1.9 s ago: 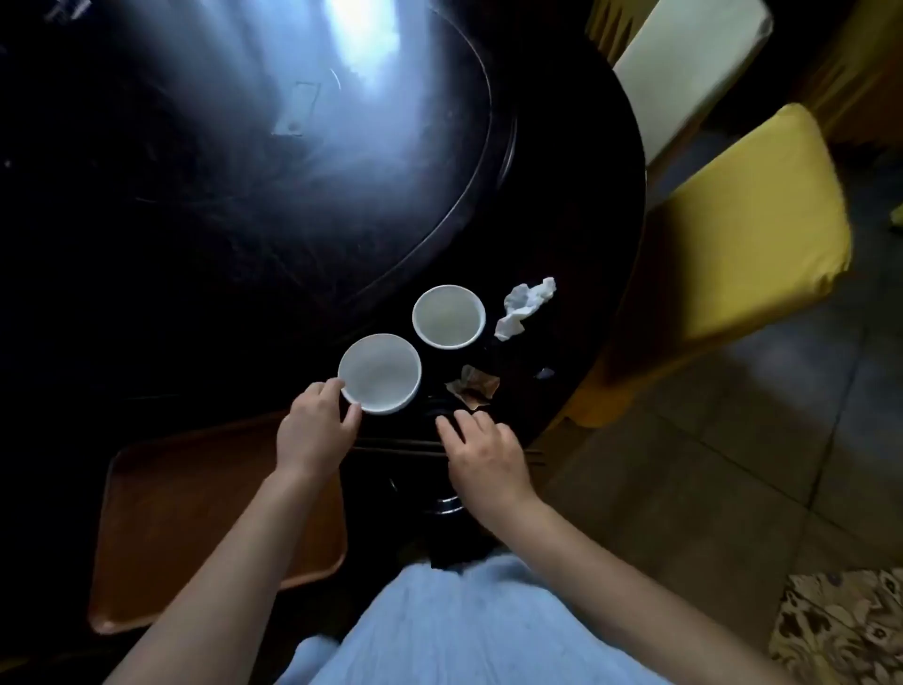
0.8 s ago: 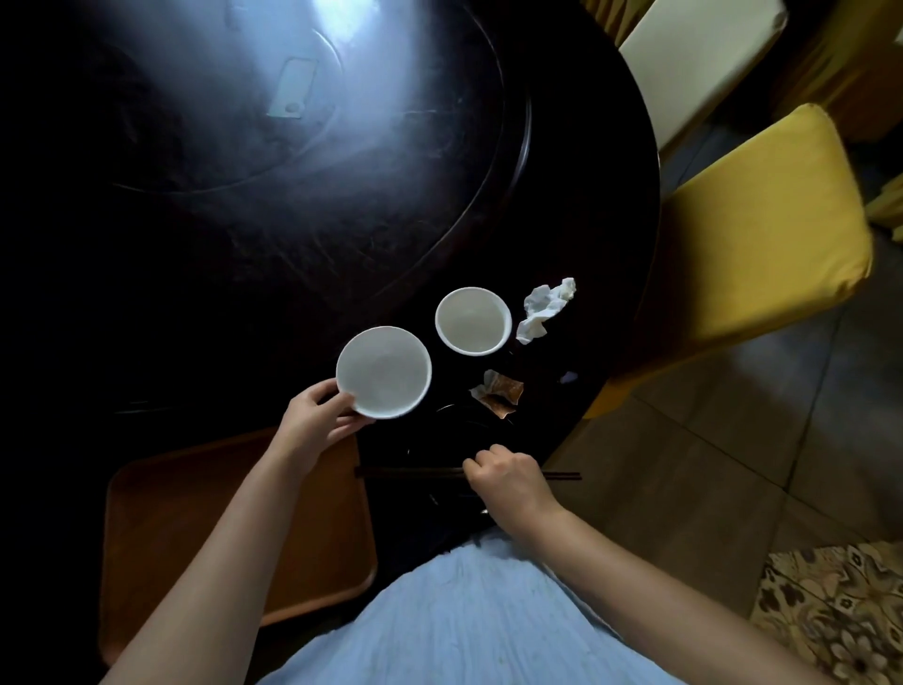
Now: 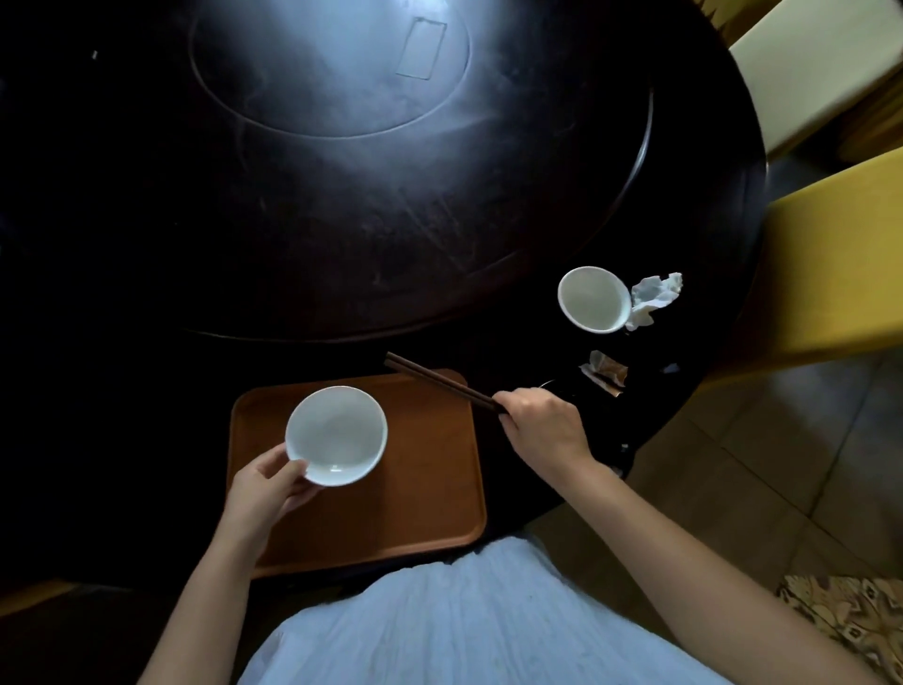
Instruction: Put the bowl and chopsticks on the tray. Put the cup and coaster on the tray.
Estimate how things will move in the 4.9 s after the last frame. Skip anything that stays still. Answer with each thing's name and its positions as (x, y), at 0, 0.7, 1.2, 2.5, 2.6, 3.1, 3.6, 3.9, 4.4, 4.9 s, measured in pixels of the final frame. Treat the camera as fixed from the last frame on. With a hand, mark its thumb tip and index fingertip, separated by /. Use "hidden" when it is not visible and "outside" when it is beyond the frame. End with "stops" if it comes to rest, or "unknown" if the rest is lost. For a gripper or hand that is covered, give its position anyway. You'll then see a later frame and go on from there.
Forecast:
white bowl: (336, 435) (305, 463) (304, 464) (324, 445) (326, 436) (329, 416) stops
pair of dark wooden chopsticks: (463, 390) (350, 407) (353, 405) (388, 384) stops
black cup with white inside: (594, 301) (594, 301) (594, 301) (594, 301) (594, 301) (594, 301) (594, 301) (594, 301) (592, 301) (613, 308)
black saucer: (588, 431) (588, 431) (588, 431) (588, 431) (588, 431) (588, 431) (588, 431) (588, 431) (573, 438) (524, 438)
left hand: (305, 461)/(304, 438) (260, 475)/(257, 452) (262, 468)/(230, 436) (294, 476)/(296, 466) (294, 468)/(297, 457) (353, 480)/(366, 495) (546, 412)/(537, 376) (542, 418)/(537, 374) (531, 422)/(531, 411) (482, 442)/(492, 438)
right hand: (502, 412)/(496, 406) (379, 402)/(370, 401) (398, 408)/(386, 405) (441, 426)/(429, 396) (433, 428)/(428, 391) (441, 428)/(445, 390) (602, 369)/(607, 333) (621, 347)/(611, 310) (623, 339)/(606, 333) (626, 348)/(620, 336)

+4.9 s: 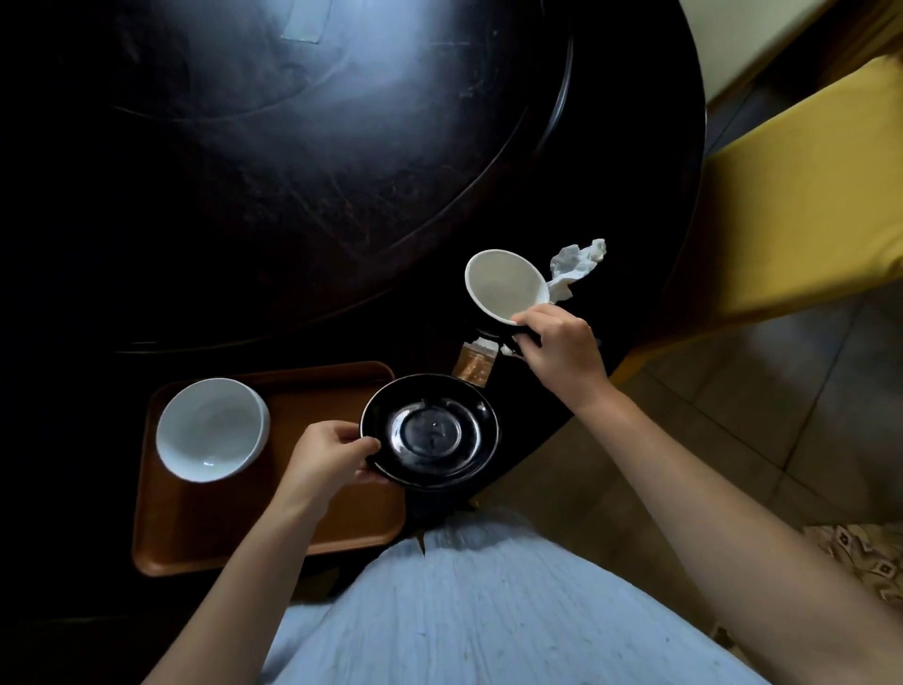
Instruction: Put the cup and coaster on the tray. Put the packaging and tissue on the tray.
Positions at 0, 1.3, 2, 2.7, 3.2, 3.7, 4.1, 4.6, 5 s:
black cup with white inside: (506, 288) (337, 432) (324, 429) stops
black saucer: (430, 431) (342, 473) (337, 471) (345, 460) (353, 440) stops
brown and white wrapper: (476, 363) (476, 363) (476, 363) (476, 363) (476, 363) (476, 363) (490, 360) (528, 321) (514, 328)
left hand: (374, 442)/(380, 438) (301, 476)/(287, 465) (306, 485)/(305, 489) (292, 465)/(286, 455) (345, 518)/(355, 513) (476, 369)/(475, 329) (480, 367)/(480, 353) (517, 344)/(526, 343) (507, 356)/(517, 345)
right hand: (522, 330)/(516, 318) (386, 458)/(366, 440) (366, 426)/(375, 398) (367, 409)/(369, 381) (413, 411)/(414, 387) (530, 361)/(516, 328) (542, 352)/(530, 349) (543, 347)/(537, 340) (542, 341)/(542, 318)

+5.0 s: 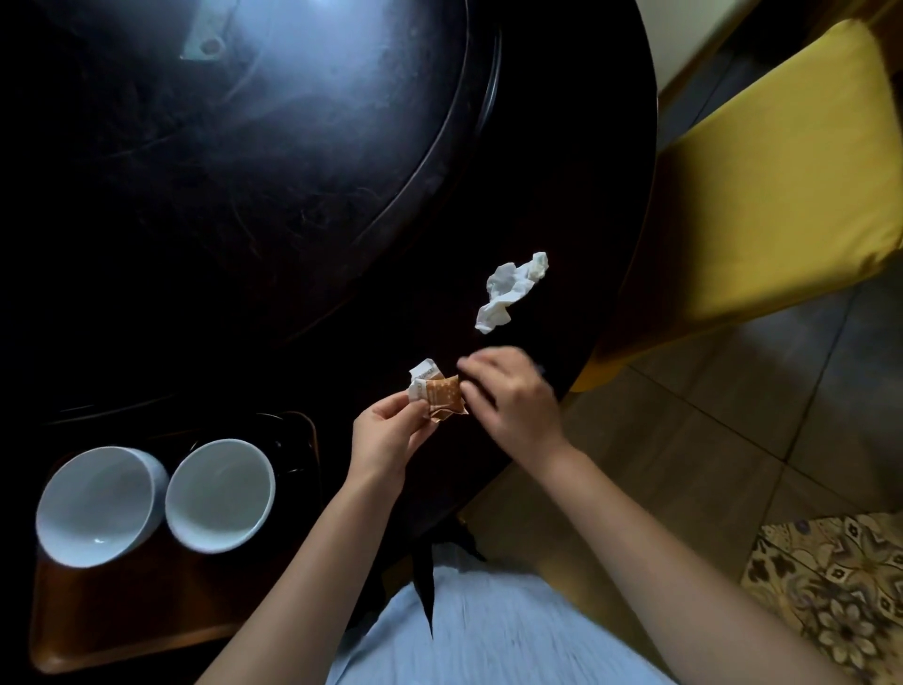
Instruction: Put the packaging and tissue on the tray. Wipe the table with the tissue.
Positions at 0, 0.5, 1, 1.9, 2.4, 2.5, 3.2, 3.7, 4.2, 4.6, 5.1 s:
brown and white wrapper: (426, 374) (422, 367) (406, 368) (144, 582) (166, 565) (163, 565) stops
brown and white wrapper: (442, 395) (438, 390) (423, 390) (140, 619) (166, 588) (161, 588) (151, 586) stops
crumpled white tissue: (511, 290) (502, 295) (486, 317) (210, 624) (244, 596) (240, 592) (246, 594) (229, 587) (223, 604) (241, 604) (268, 605)
left hand: (427, 403)/(435, 390) (423, 394)/(427, 381) (405, 397)/(410, 383) (116, 620)/(115, 616) (142, 587)/(148, 576) (137, 592)/(139, 574) (182, 674)/(204, 595) (189, 670)/(204, 593) (187, 671)/(198, 595) (182, 677)/(193, 599) outside/(182, 611)
right hand: (466, 382)/(465, 355) (493, 313)/(505, 271) (496, 316)/(493, 310) (226, 632)/(220, 611) (248, 605)/(251, 588) (243, 607)/(251, 581) (260, 651)/(284, 605) (230, 615)/(229, 613) (215, 606)/(211, 606) (240, 613)/(233, 611) (273, 610)/(267, 615)

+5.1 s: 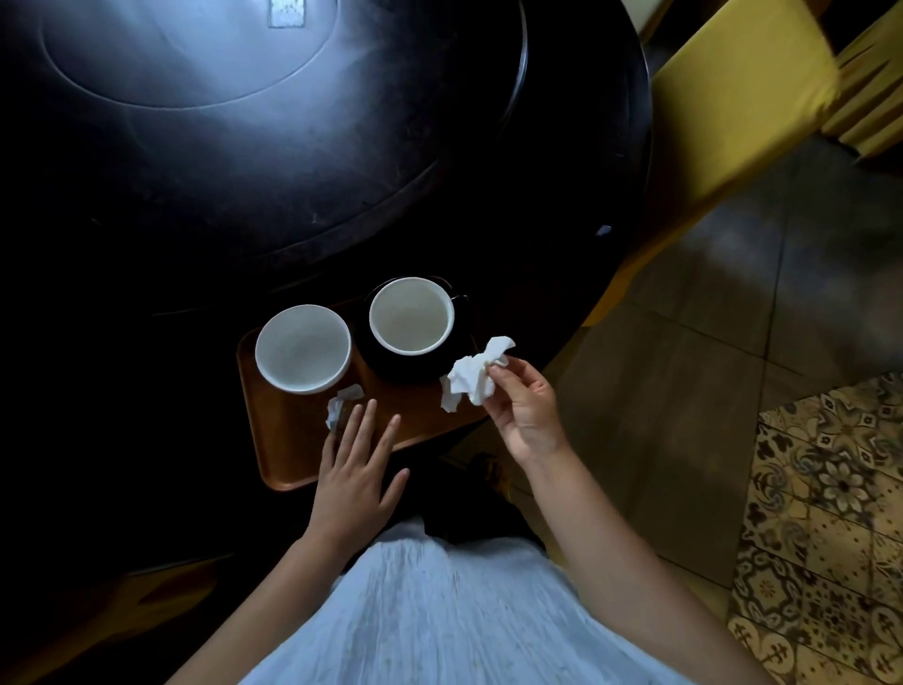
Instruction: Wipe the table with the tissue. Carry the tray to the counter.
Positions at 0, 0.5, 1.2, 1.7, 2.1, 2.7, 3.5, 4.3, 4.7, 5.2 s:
crumpled white tissue: (478, 371) (622, 301) (627, 207) (605, 208) (593, 223) (587, 289) (607, 306) (488, 369) (400, 407) (392, 412)
left hand: (409, 466)/(393, 413) (546, 344)/(540, 318) (549, 313)/(527, 280) (546, 315)/(527, 282) (547, 314)/(527, 283) (548, 314)/(527, 282) (562, 351)/(546, 312) (371, 444)/(364, 420) (357, 454)/(351, 425) (348, 461)/(341, 424)
right hand: (487, 369)/(493, 359) (629, 297)/(640, 281) (634, 203)/(633, 192) (623, 205)/(612, 197) (613, 220)/(595, 212) (603, 290)/(591, 280) (628, 304)/(612, 289) (510, 373)/(492, 358) (419, 415)/(404, 401) (386, 462)/(382, 419)

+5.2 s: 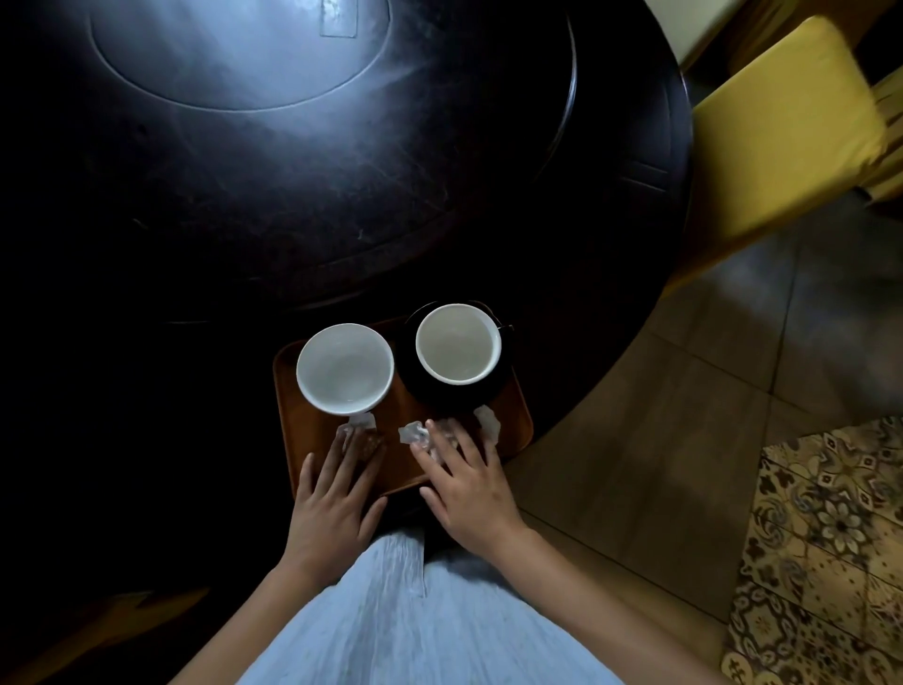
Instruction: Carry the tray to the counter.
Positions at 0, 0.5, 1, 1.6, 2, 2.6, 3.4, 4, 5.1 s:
white bowl: (346, 369) (346, 369) (346, 369) (345, 369) (344, 364) (404, 343) (769, 620) outside hidden
black cup with white inside: (459, 345) (459, 345) (459, 345) (459, 339) (460, 337) (540, 351) outside outside hidden
black saucer: (454, 395) (454, 395) (454, 395) (458, 398) (458, 398) (516, 413) outside outside outside
brown and white wrapper: (363, 422) (363, 422) (363, 422) (363, 430) (360, 427) (401, 415) (679, 657) outside outside
brown and white wrapper: (363, 442) (363, 442) (363, 442) (361, 450) (357, 446) (394, 435) (651, 672) outside outside
crumpled white tissue: (425, 439) (425, 439) (425, 439) (435, 438) (432, 438) (477, 452) outside outside outside
brown rectangular tray: (401, 403) (401, 403) (401, 403) (406, 409) (404, 405) (454, 405) outside outside outside
left hand: (385, 489)/(376, 448) (310, 459)/(282, 418) (286, 422)/(271, 403) (294, 434)/(290, 404) (289, 435)/(289, 388) (324, 402)/(340, 351) (617, 600)/(671, 563) outside outside
right hand: (422, 491)/(420, 446) (517, 405)/(520, 375) (509, 380)/(510, 354) (509, 370)/(508, 359) (508, 372)/(498, 347) (571, 404)/(570, 374) outside outside unknown

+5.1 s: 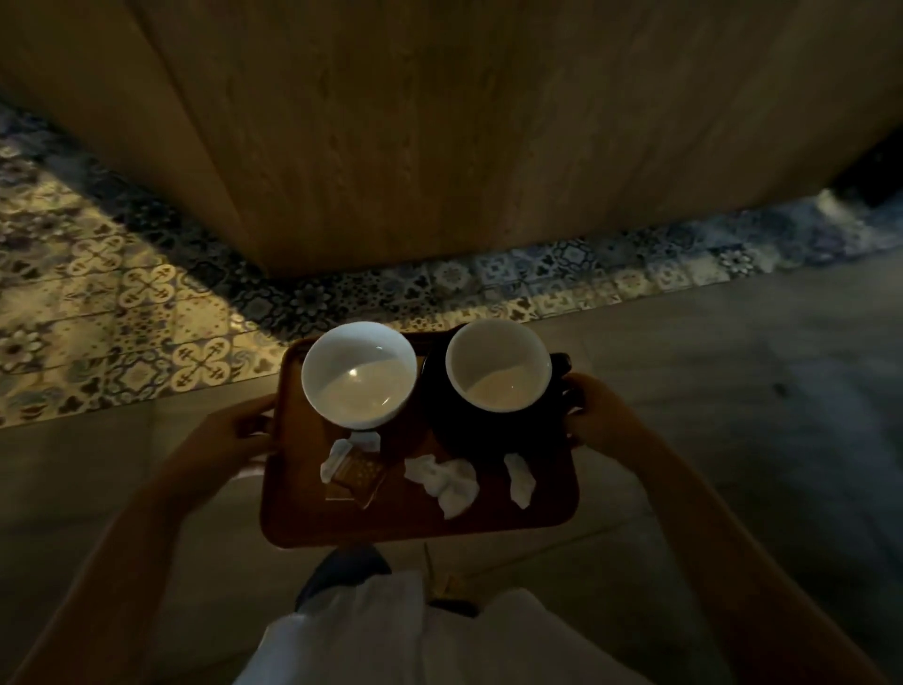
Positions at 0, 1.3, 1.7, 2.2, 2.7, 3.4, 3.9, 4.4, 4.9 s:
white bowl: (360, 374) (574, 148) (610, 111) (618, 48) outside outside outside outside outside
black cup with white inside: (498, 369) (653, 161) (679, 114) (680, 54) outside outside outside outside outside
black saucer: (492, 431) (647, 204) (677, 154) (677, 90) (697, 26) outside outside outside outside
brown and white wrapper: (364, 448) (568, 197) (609, 157) (618, 90) (641, 36) outside outside outside outside
brown and white wrapper: (354, 472) (562, 210) (606, 170) (616, 101) (641, 46) outside outside outside outside
crumpled white tissue: (444, 482) (611, 233) (650, 184) (656, 116) (678, 56) outside outside outside outside
brown rectangular tray: (422, 435) (602, 198) (638, 153) (644, 88) (665, 29) outside outside outside outside
left hand: (281, 442)/(294, 398) (531, 179)/(542, 156) (585, 137)/(590, 116) (592, 73)/(597, 54) (614, 25)/(620, 4) outside outside outside outside
right hand: (551, 417)/(545, 392) (692, 194)/(684, 188) (711, 145)/(708, 140) (709, 80)/(710, 68) (719, 17)/outside outside outside outside outside

